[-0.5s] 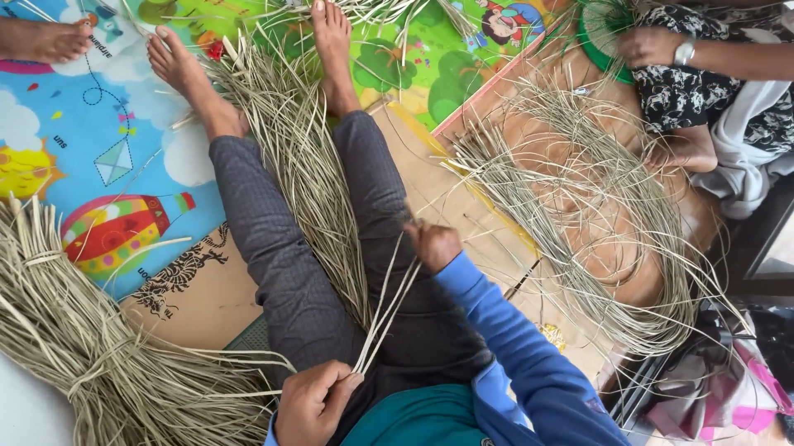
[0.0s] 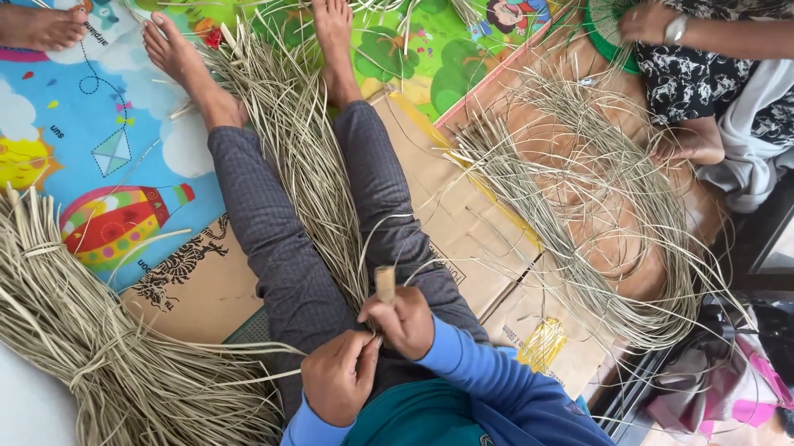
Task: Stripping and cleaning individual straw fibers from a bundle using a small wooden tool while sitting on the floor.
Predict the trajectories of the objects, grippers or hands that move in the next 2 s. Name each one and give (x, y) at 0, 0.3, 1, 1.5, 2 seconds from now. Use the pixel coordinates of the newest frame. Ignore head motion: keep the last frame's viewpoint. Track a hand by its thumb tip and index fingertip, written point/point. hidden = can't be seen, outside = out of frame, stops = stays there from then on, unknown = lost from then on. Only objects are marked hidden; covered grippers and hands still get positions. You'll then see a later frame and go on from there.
small wooden stripping tool: (385, 291) (361, 285) (459, 227) (350, 307) (370, 293)
few thin straw strands: (372, 304) (370, 305) (332, 273) (335, 280) (337, 298)
left hand: (371, 344)/(368, 344) (368, 344)/(362, 350) (304, 323)/(311, 335) (312, 316)/(313, 326) (301, 322)/(297, 329)
right hand: (374, 305)/(368, 315) (349, 299)/(365, 301) (444, 226)/(431, 220) (356, 319)/(350, 335) (379, 291)/(392, 325)

